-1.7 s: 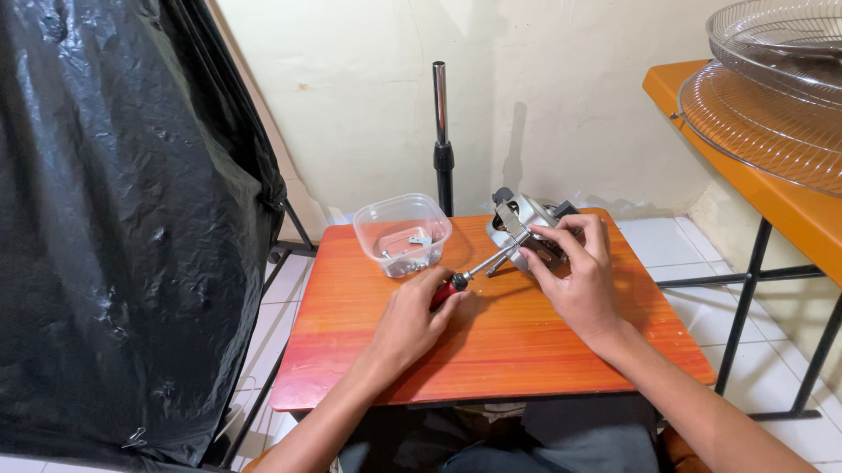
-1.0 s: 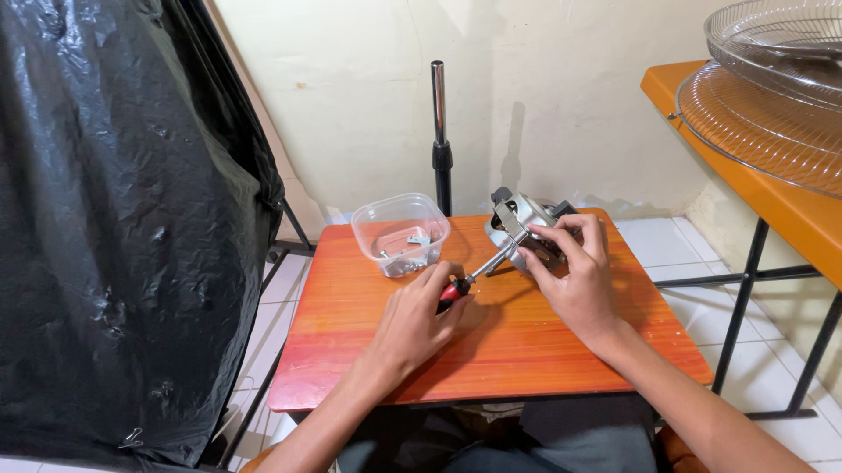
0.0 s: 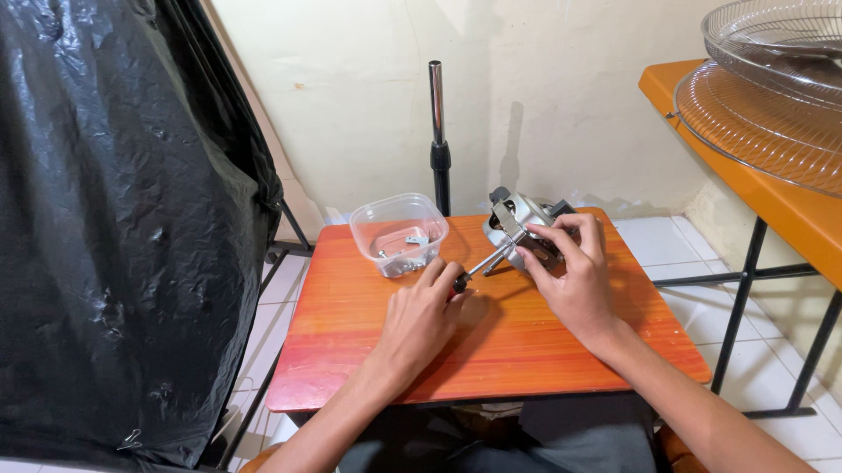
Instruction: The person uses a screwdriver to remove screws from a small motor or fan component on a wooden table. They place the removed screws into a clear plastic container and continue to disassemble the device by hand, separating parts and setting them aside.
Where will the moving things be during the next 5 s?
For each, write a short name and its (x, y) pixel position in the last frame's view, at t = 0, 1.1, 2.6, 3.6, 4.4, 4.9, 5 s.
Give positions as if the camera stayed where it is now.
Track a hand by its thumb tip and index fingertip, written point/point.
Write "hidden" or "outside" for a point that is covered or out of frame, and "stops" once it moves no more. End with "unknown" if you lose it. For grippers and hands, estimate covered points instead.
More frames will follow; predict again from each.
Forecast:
right hand: (520, 253)/(531, 226) (521, 255)/(531, 228) (519, 255)/(527, 232) (519, 270)/(531, 222) stops

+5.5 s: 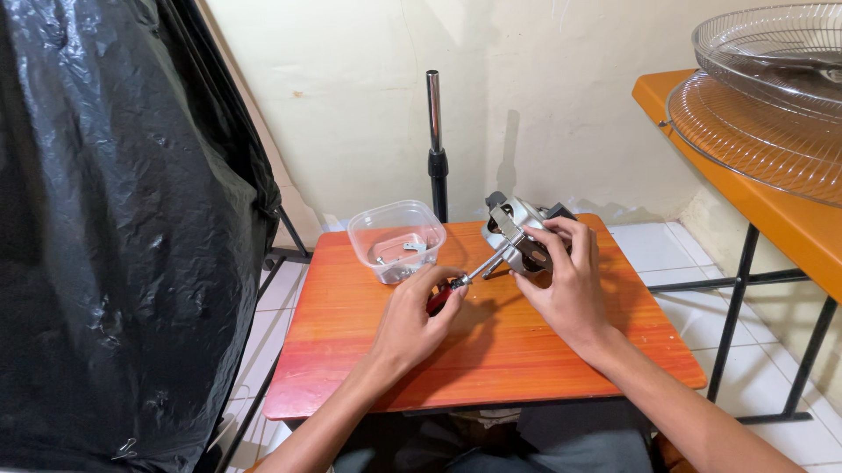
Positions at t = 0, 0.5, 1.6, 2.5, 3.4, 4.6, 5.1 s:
red and black screwdriver: (466, 280) (466, 281) (465, 282) (467, 287) (471, 297) (457, 280) (455, 277)
left hand: (463, 288)/(457, 279) (464, 288)/(460, 278) (467, 292)/(461, 280) (459, 300)/(465, 275) (451, 323)/(458, 299) (439, 308)/(442, 284) (437, 304)/(438, 280)

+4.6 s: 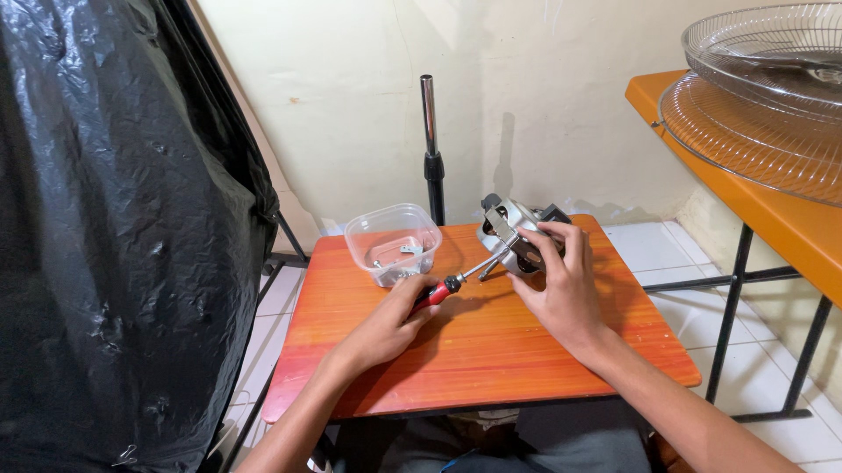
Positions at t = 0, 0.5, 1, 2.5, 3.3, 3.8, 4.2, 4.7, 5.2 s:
left hand: (436, 310)/(439, 287) (434, 307)/(435, 282) (430, 312)/(435, 286) (455, 312)/(443, 298) (456, 304)/(444, 302) (458, 287)/(455, 288) (465, 300)/(454, 277) (460, 294)/(450, 292) (462, 300)/(449, 286)

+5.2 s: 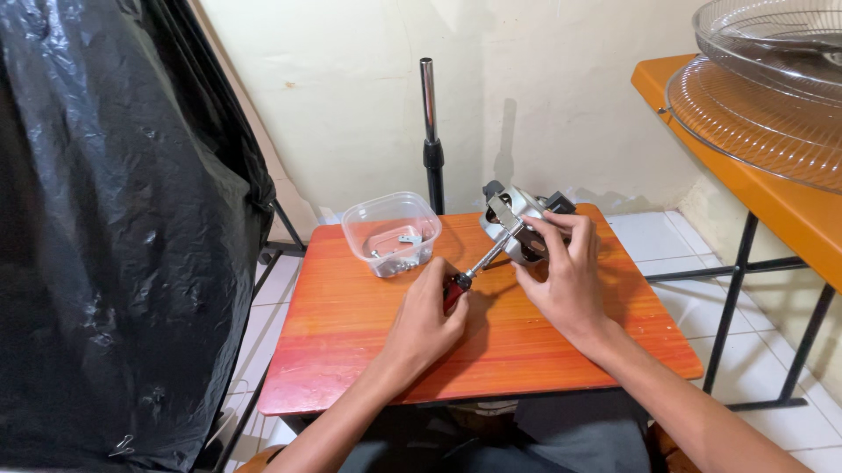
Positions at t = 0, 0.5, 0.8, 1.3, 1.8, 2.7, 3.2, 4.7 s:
red and black screwdriver: (466, 279) (463, 278) (466, 279) (468, 275) (497, 263) (492, 259) (495, 263) (486, 256)
left hand: (466, 293)/(453, 278) (463, 289)/(461, 272) (466, 290)/(462, 275) (468, 289)/(462, 265) (487, 285)/(483, 259) (480, 281)/(477, 261) (485, 286)/(481, 266) (469, 297)/(487, 251)
right hand: (518, 265)/(528, 219) (519, 265)/(527, 217) (520, 260)/(528, 214) (532, 253)/(557, 205) (529, 250)/(562, 208) (528, 250)/(562, 206) (527, 257)/(556, 209) (524, 255)/(547, 207)

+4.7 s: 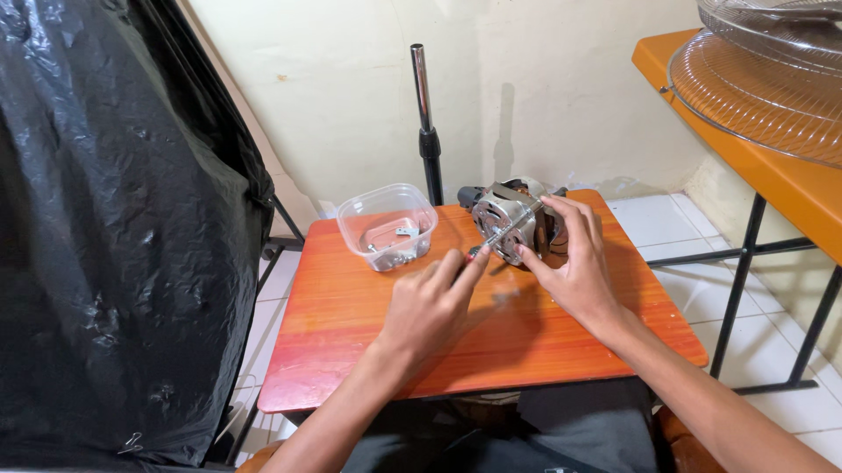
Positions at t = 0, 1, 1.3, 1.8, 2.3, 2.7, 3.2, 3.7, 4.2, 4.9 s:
left hand: (466, 291)/(483, 245) (459, 249)/(472, 248) (473, 260)/(466, 244) (469, 280)/(480, 247) (480, 260)/(487, 250) (483, 263)/(485, 240) (466, 271)/(488, 231) (484, 248)/(496, 227) (489, 267)/(502, 225) (458, 263)/(501, 218)

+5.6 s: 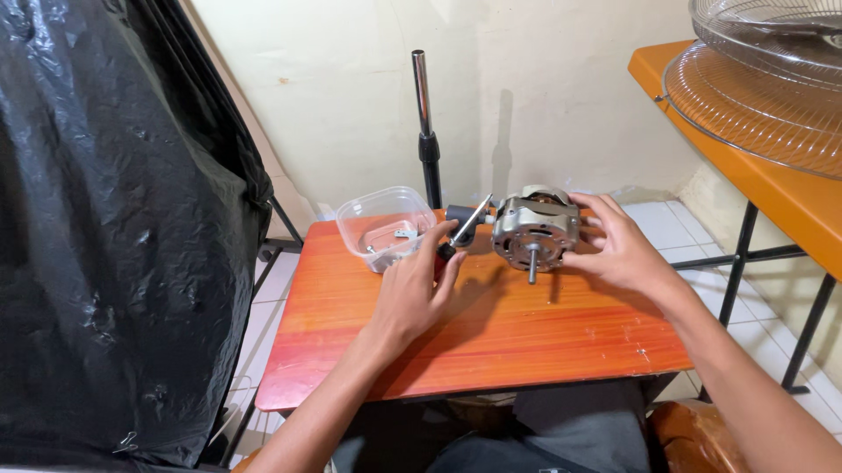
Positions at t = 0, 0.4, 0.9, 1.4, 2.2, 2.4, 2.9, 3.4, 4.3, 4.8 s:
red and black screwdriver: (460, 238) (445, 249) (433, 245) (318, 211) (340, 223) stops
metal fan motor: (534, 229) (542, 227) (542, 229) (550, 219) stops
clear plastic container: (385, 229) (385, 229) (385, 229) (385, 226) (395, 218) stops
left hand: (460, 255)/(452, 223) (458, 257)/(447, 233) (446, 249)/(433, 229) (359, 230)/(317, 211) (361, 237)/(344, 226) (366, 239)/(346, 228) stops
right hand: (560, 259)/(566, 195) (581, 252)/(561, 189) (556, 242)/(549, 183) (452, 233)/(436, 211) (422, 225)/(407, 213) (412, 234)/(414, 233) (415, 239)/(390, 228) (401, 236)/(398, 233) (401, 246)/(400, 242) (404, 244)/(399, 237)

